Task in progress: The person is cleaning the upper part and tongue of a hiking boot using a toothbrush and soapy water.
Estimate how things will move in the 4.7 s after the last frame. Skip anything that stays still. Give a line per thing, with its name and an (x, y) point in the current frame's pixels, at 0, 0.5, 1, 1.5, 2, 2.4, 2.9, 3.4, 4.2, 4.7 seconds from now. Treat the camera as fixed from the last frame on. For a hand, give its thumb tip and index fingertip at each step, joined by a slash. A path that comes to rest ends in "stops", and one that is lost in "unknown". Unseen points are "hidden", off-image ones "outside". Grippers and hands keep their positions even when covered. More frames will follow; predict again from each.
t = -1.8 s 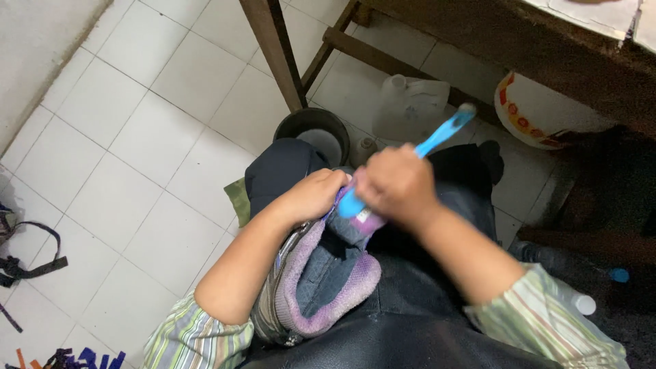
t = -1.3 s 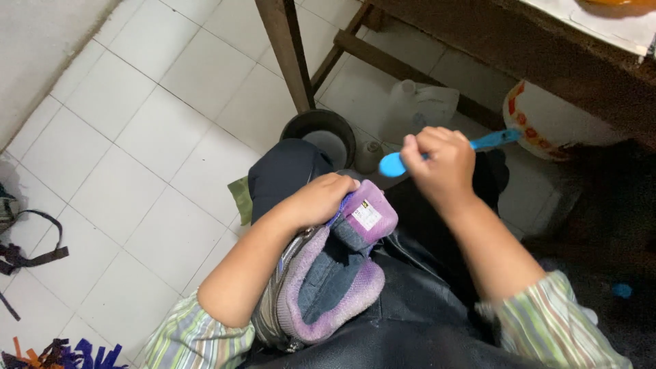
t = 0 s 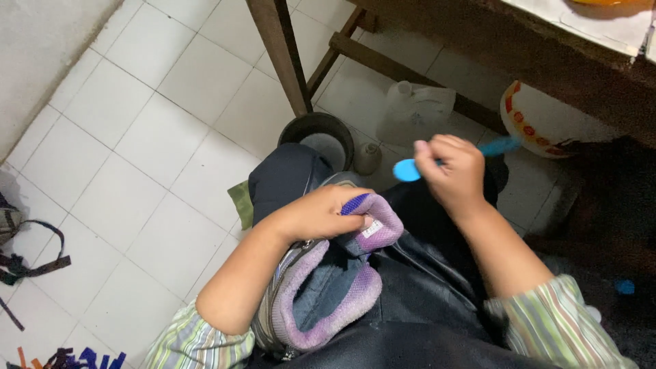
blue long-handled brush: (455, 158) (436, 176) (461, 170) (447, 169) (456, 172) (477, 175) (460, 185) (467, 180) (457, 185) (477, 182)
left hand: (364, 222)/(380, 207) (363, 220)/(381, 197) (363, 217)/(380, 195) (365, 216)/(383, 200) (364, 223)/(385, 210) (365, 228)/(392, 219) (365, 236)/(389, 219) (366, 236)/(388, 221) (365, 232)/(382, 218) (368, 233)/(387, 214)
right hand: (411, 148)/(430, 174) (390, 174)/(416, 200) (419, 157)/(436, 185) (404, 167)/(423, 192) (418, 157)/(437, 187) (417, 180)/(445, 209) (407, 194)/(438, 222) (415, 184)/(445, 214) (406, 186)/(431, 213) (419, 182)/(442, 212)

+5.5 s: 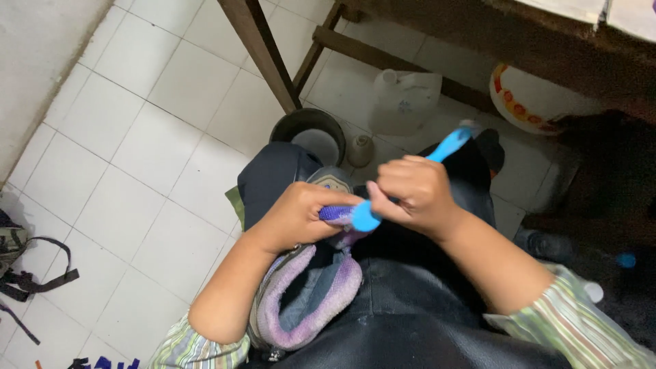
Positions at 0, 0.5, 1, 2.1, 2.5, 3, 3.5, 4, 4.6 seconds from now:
blue long-handled brush: (412, 173) (418, 175) (426, 172) (443, 162) (423, 164) (441, 150) (443, 156) (429, 158) (412, 168)
left hand: (350, 225)/(363, 206) (346, 222)/(366, 206) (345, 221)/(366, 204) (340, 215)/(363, 199) (342, 213)/(362, 199) (339, 214)/(363, 200) (344, 216)/(360, 197) (348, 214)/(360, 199) (349, 216)/(354, 197)
right hand: (366, 180)/(398, 202) (369, 182)/(402, 204) (377, 178)/(405, 197) (397, 167)/(423, 191) (376, 176)/(405, 197) (389, 163)/(415, 185) (400, 155)/(422, 179) (387, 159)/(413, 185) (363, 165)/(388, 192)

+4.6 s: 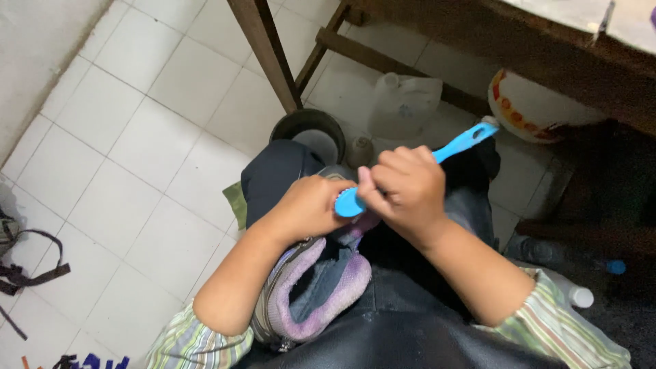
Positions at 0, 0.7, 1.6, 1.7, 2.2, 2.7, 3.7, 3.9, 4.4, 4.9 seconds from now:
hiking boot with purple lining: (316, 264) (314, 263) (314, 263) (316, 263) (315, 262) (315, 261) (314, 255) (314, 257) (313, 241) (339, 130)
blue long-handled brush: (416, 167) (405, 167) (421, 157) (409, 162) (437, 146) (418, 168) (427, 176) (453, 158) (469, 158) outside
left hand: (353, 213)/(358, 194) (352, 212)/(352, 202) (351, 209)/(362, 190) (352, 210)/(361, 191) (353, 205)/(365, 187) (350, 200)/(369, 186) (341, 189)/(349, 193) (340, 191)/(346, 196) (345, 164)/(344, 172) outside
right hand: (369, 162)/(391, 190) (366, 159)/(384, 184) (387, 147)/(408, 174) (370, 159)/(396, 184) (392, 144)/(411, 165) (385, 165)/(410, 189) (381, 183)/(399, 205) (400, 166)/(419, 188) (403, 146)/(425, 141) outside

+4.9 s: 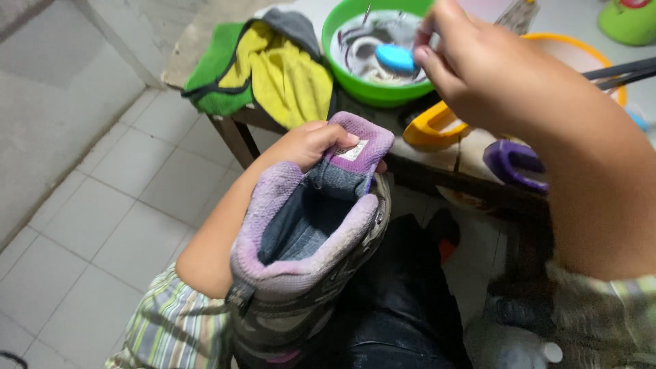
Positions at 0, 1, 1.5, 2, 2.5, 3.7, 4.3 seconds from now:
hiking boot with purple lining: (308, 241) (316, 242) (305, 302) (297, 303) (295, 303) (302, 310) (306, 316)
blue long-handled brush: (461, 72) (408, 196) (391, 237) (368, 242) (400, 223) (407, 232) (383, 242)
left hand: (351, 140)/(357, 150) (346, 176)/(351, 178) (325, 247)/(329, 248) (318, 250)/(321, 250) (317, 256)/(321, 256) (328, 263)/(335, 263) (335, 264)/(341, 261)

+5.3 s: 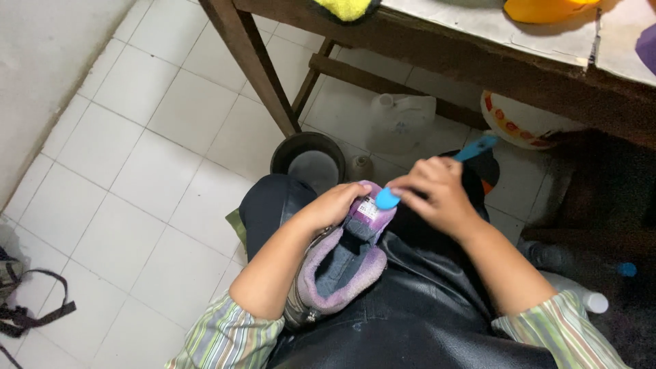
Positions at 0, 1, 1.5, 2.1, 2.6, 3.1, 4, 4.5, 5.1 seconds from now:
blue long-handled brush: (437, 170) (463, 154) (415, 176) (435, 164) (428, 160) (434, 170) (460, 156) (426, 178) (440, 174)
left hand: (376, 186)/(384, 190) (364, 185)/(367, 195) (360, 184)/(362, 194) (365, 186)/(366, 199) (366, 196)/(369, 198) (369, 202)/(375, 200) (362, 199)/(365, 198) (367, 196)/(369, 197) (367, 196)/(369, 198)
right hand: (394, 195)/(393, 188) (401, 177)/(399, 172) (377, 202)/(377, 202) (387, 185)/(390, 179) (387, 185)/(391, 180) (392, 188)/(396, 186) (402, 175)/(405, 174) (379, 205)/(383, 204) (396, 189)/(400, 186)

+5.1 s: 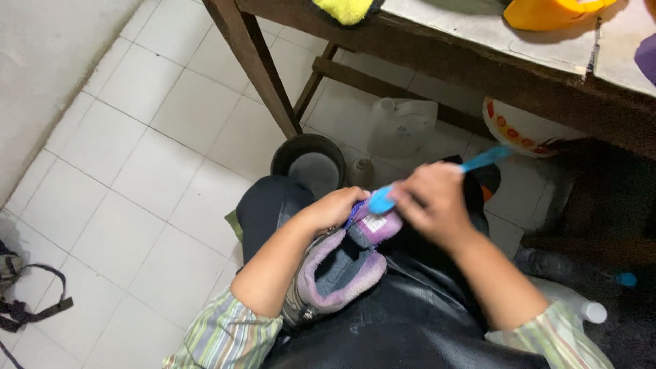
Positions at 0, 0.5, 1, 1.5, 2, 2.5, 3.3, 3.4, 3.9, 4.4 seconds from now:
blue long-handled brush: (440, 176) (457, 167) (434, 178) (452, 165) (431, 177) (435, 182) (446, 190) (435, 187) (430, 190) (428, 189)
left hand: (366, 196)/(369, 198) (378, 205)/(403, 216) (375, 209)/(387, 211) (378, 215)/(402, 222) (368, 218)/(376, 218) (364, 217)/(379, 220) (358, 218)/(379, 229) (361, 217)/(372, 224) (362, 214)/(370, 216) (361, 215)/(368, 220)
right hand: (395, 190)/(399, 187) (406, 180)/(408, 177) (398, 191)/(402, 192) (404, 178)/(417, 182) (394, 183)/(407, 194) (393, 182)/(408, 198) (403, 193)/(422, 214) (391, 184)/(410, 207) (386, 186)/(406, 206) (386, 184)/(406, 205)

